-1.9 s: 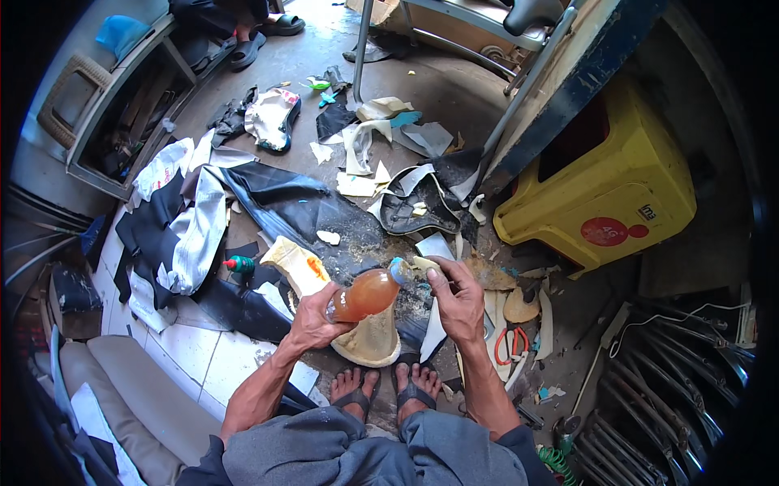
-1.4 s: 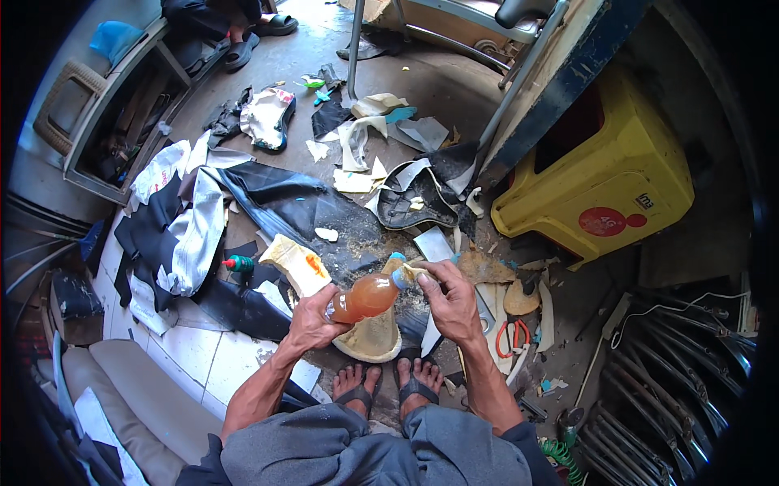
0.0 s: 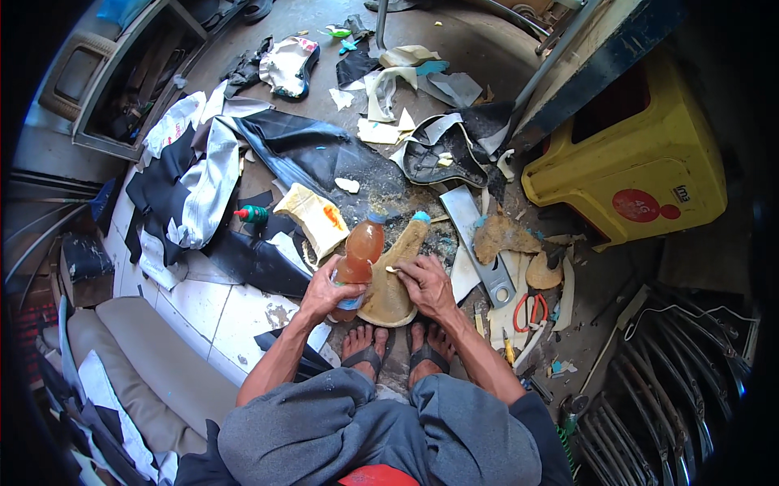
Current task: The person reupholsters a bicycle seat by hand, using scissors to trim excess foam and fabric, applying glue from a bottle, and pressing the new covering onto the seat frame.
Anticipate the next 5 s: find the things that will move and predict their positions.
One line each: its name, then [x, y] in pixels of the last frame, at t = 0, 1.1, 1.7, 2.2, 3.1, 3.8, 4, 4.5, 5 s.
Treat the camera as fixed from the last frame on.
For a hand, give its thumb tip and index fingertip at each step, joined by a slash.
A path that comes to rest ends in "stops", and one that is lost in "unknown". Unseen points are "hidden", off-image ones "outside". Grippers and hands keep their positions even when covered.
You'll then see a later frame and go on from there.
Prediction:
plastic bottle of amber glue: [358, 262] [377, 276] [355, 304] [353, 295] [339, 280] [366, 287] [357, 286] [350, 282] [348, 279]
small foam glue applicator: [392, 270] [424, 253] [427, 237] [406, 288] [378, 300] [410, 258] [403, 277] [418, 275] [395, 269]
left hand: [362, 289]/[351, 262] [365, 301]/[350, 281] [355, 336]/[351, 307] [359, 326]/[354, 300] [349, 308]/[343, 284] [352, 313]/[342, 292] stops
right hand: [402, 275]/[399, 265] [436, 254]/[432, 243] [434, 241]/[433, 230] [415, 292]/[411, 285] [395, 299]/[392, 289] [418, 262]/[415, 251] [412, 281]/[406, 271] [415, 285]/[412, 277] [401, 277]/[400, 272]

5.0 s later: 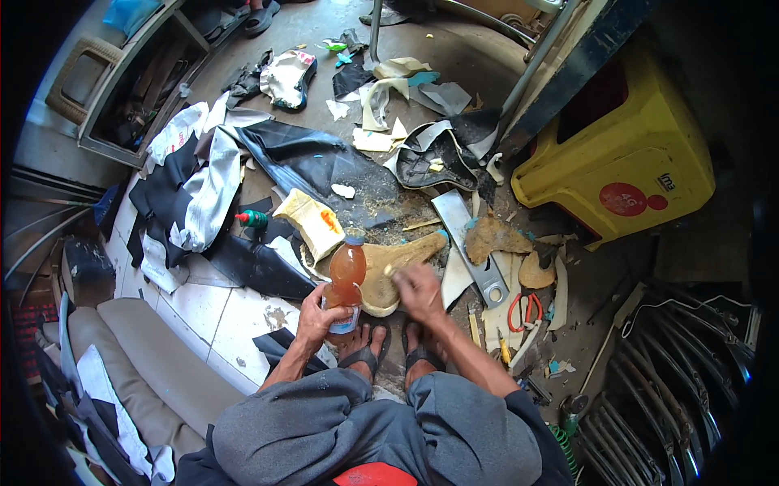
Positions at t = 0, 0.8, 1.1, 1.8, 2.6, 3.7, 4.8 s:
plastic bottle of amber glue: [346, 279] [356, 280] [368, 290] [370, 290] [360, 285] [359, 284] [374, 289]
small foam glue applicator: [391, 271] [435, 249] [422, 264] [402, 266] [401, 266] [414, 266] [411, 254]
left hand: [347, 311]/[343, 291] [356, 312]/[353, 294] [362, 319]/[357, 295] [359, 317]/[349, 298] [358, 314]/[350, 298] [362, 309]/[355, 295] [363, 316]/[353, 289]
right hand: [397, 278]/[396, 273] [429, 265]/[430, 257] [424, 271]/[424, 263] [409, 266]/[406, 258] [405, 275]/[404, 266] [414, 277]/[413, 269] [418, 255]/[416, 247]

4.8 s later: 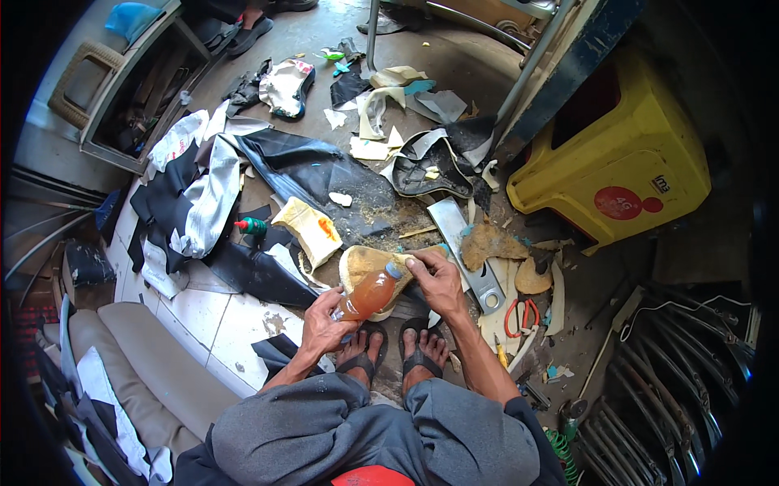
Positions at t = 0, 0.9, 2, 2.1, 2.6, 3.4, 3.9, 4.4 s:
plastic bottle of amber glue: [369, 295] [354, 291] [319, 274] [315, 274] [307, 271] [345, 287] [355, 294] [325, 178]
small foam glue applicator: [404, 260] [379, 311] [500, 248] [502, 249] [390, 283] [465, 269] [404, 265] [489, 248]
worn tan foam sheet: [489, 243] [489, 243] [489, 241] [489, 241] [368, 288] [413, 264] stops
left hand: [358, 322]/[349, 295] [355, 318]/[349, 305] [328, 305]/[320, 292] [326, 302]/[318, 291] [319, 298]/[310, 286] [344, 315]/[332, 295] [343, 317]/[330, 302] [340, 189]/[330, 174]
right hand: [411, 261]/[409, 254] [395, 309]/[392, 301] [479, 258]/[503, 240] [483, 258]/[506, 240] [384, 310]/[391, 286] [463, 269]/[468, 261] [407, 272]/[406, 260] [496, 259]/[490, 249]

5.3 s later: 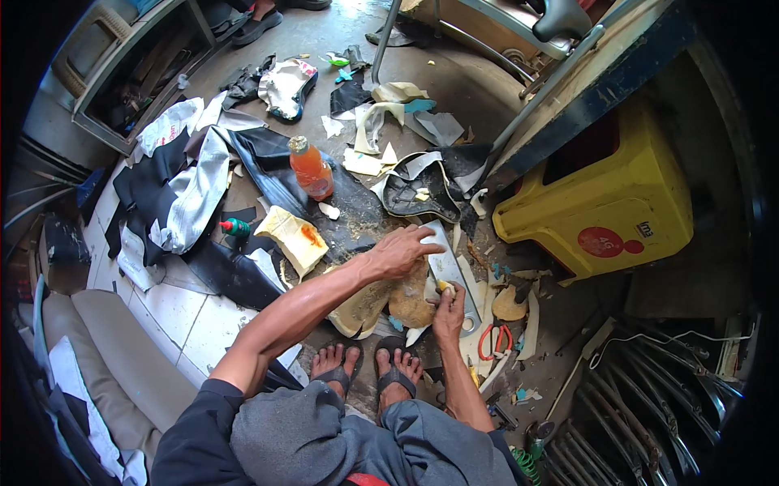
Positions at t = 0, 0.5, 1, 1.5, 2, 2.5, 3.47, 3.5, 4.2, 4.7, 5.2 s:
plastic bottle of amber glue: [312, 171] [312, 171] [312, 171] [312, 171] [312, 171] [312, 171] [312, 171] [312, 171] [312, 171] [312, 171] [319, 156]
small foam glue applicator: [444, 287] [459, 285] [457, 276] [465, 275] [465, 275] [452, 273] [409, 268] [411, 266] [372, 290] [398, 270] [388, 192]
worn tan foam sheet: [413, 295] [422, 294] [411, 292] [418, 291] [419, 289] [400, 292] [365, 318] [366, 318] [369, 314] [355, 230] [351, 222]
left hand: [424, 257]/[439, 243] [407, 238]/[402, 233] [387, 267]/[385, 263] [257, 234]/[243, 214] [249, 258]/[253, 230] [316, 280]/[320, 243] [359, 289]/[375, 281] [361, 290]/[377, 282] [360, 284]/[378, 276] [344, 220]/[333, 211] [342, 170]/[311, 153]
right hand: [450, 290]/[450, 284] [461, 288]/[462, 283] [460, 280]/[459, 274] [468, 280]/[468, 273] [467, 281]/[468, 275] [454, 277]/[451, 271] [405, 288]/[401, 280] [411, 281]/[407, 273] [375, 300]/[377, 289] [405, 277]/[406, 267] [395, 199]/[395, 187]

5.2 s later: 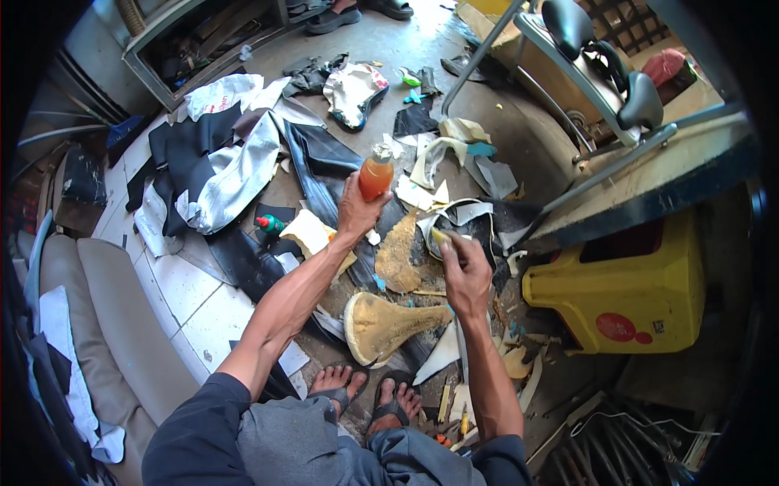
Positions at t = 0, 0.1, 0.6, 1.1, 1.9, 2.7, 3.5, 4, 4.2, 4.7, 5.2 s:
small foam glue applicator: [439, 237] [428, 202] [390, 156] [406, 201] [392, 246] [402, 247] [409, 276] [420, 233] [420, 204] [387, 156] [385, 164]
left hand: [392, 196]/[365, 170] [388, 192]/[367, 175] [382, 195]/[370, 184] [382, 192]/[365, 182] [374, 236]/[365, 219] [379, 253]/[392, 242] [385, 248]/[389, 232] [379, 240]/[371, 221] [374, 216]/[347, 196] [392, 193]/[368, 176] [381, 187]/[369, 178]
right hand: [445, 246]/[447, 233] [435, 213]/[438, 200] [399, 161]/[399, 147] [407, 211]/[405, 203] [395, 251]/[397, 245] [409, 259]/[405, 251] [419, 287]/[414, 280] [423, 238]/[425, 228] [424, 210]/[426, 199] [394, 160]/[393, 149] [394, 168]/[390, 159]

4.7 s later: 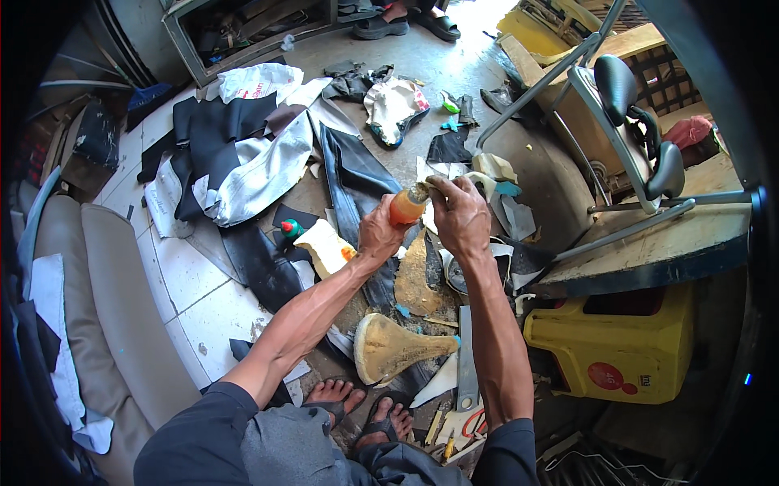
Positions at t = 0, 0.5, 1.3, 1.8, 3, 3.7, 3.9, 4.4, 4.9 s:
plastic bottle of amber glue: [407, 207] [405, 206] [380, 184] stops
small foam glue applicator: [427, 185] [424, 193] [423, 236] [422, 237] [430, 305] [417, 316] [453, 316] [454, 326] [457, 331]
left hand: [419, 219]/[399, 198] [409, 211]/[399, 200] [389, 194]/[372, 180] [376, 215]/[354, 201] [417, 250]/[417, 217] [410, 243]/[414, 221] [410, 236]/[412, 217] [402, 241]/[402, 228] [381, 217]/[354, 189]
right hand: [434, 191]/[434, 179] [433, 198]/[429, 189] [426, 241]/[426, 236] [426, 241]/[424, 236] [435, 314]/[430, 308] [431, 324]/[423, 318] [452, 327]/[453, 316] [455, 335]/[458, 324] [459, 339]/[462, 327]

